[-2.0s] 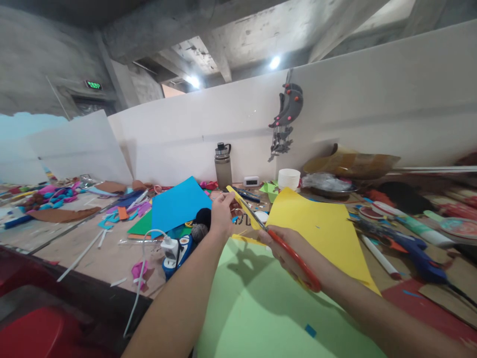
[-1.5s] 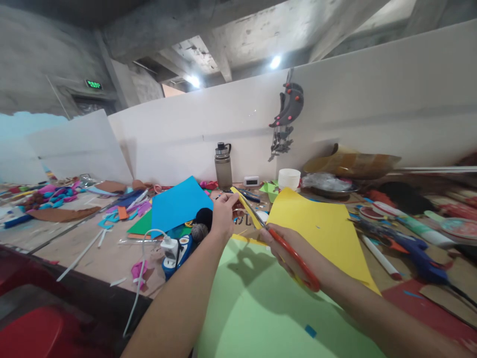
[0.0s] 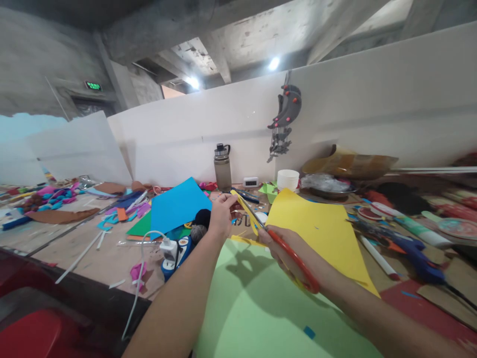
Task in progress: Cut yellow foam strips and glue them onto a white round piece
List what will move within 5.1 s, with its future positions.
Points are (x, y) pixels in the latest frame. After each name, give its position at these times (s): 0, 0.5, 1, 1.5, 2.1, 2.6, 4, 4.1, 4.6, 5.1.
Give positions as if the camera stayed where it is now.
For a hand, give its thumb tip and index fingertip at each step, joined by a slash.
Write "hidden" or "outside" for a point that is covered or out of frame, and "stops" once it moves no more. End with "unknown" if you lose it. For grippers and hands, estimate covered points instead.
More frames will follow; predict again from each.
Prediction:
yellow foam strip: (244, 207) (245, 207) (247, 209) (246, 209) (247, 209) (249, 211) (252, 213) stops

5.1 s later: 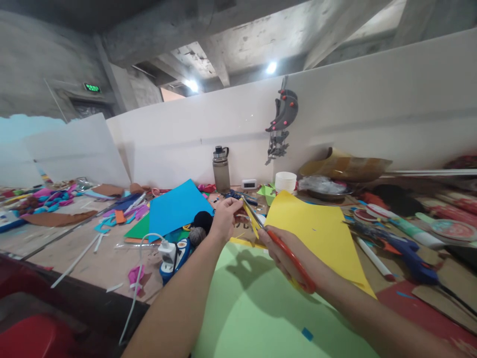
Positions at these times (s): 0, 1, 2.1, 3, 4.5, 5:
scissors with red and yellow handles: (274, 239) (273, 236) (285, 222) (290, 209) (303, 229) (321, 280)
yellow foam strip: (252, 216) (253, 217) (256, 219) (254, 211) (244, 224) (245, 223)
thin yellow foam strip: hidden hidden hidden hidden (247, 239) (234, 225)
left hand: (246, 199)/(240, 206) (246, 200)/(240, 207) (241, 196)/(237, 203) (237, 189)/(234, 195) (231, 200)/(233, 202) (232, 201)/(230, 204)
right hand: (256, 229)/(265, 244) (255, 233)/(265, 246) (264, 217)/(272, 243) (274, 205)/(272, 232) (279, 233)/(294, 249) (313, 294)/(309, 278)

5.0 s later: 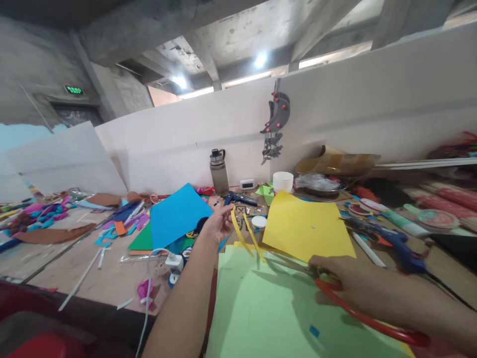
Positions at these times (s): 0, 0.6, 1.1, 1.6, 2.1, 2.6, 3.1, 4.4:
scissors with red and yellow handles: (326, 284) (311, 311) stops
yellow foam strip: (248, 228) (249, 227) (248, 222) (276, 200) (253, 219) (251, 221) (254, 215) (281, 237)
thin yellow foam strip: (239, 234) (247, 237) (248, 247) (278, 271) stops
left hand: (234, 206)/(232, 210) (237, 207)/(237, 210) (229, 201)/(230, 207) (247, 218)/(238, 218) (256, 208)/(259, 213) (242, 200)/(247, 205) (254, 207)/(257, 210) (284, 226)/(282, 231)
right hand: (318, 294)/(313, 278) (307, 292)/(288, 279) (256, 248)/(253, 251) (276, 206)/(275, 207) (269, 249)/(260, 252) (271, 250)/(264, 255) (280, 240)/(265, 235) (286, 215)/(283, 211)

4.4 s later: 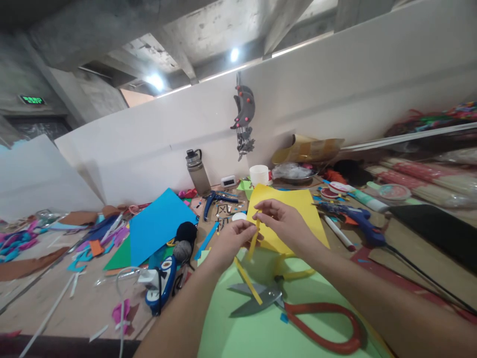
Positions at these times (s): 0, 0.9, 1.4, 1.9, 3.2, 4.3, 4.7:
scissors with red and yellow handles: (286, 301) (284, 305) (303, 298) hidden (266, 246) stops
yellow foam strip: (255, 237) (234, 213) (226, 213) stops
left hand: (255, 225)/(257, 229) (233, 212)/(234, 211) (226, 209)/(225, 206) (224, 208)/(220, 212) (227, 209)/(224, 214) stops
right hand: (257, 213)/(256, 209) (303, 302)/(276, 283) (328, 301)/(290, 274) unknown

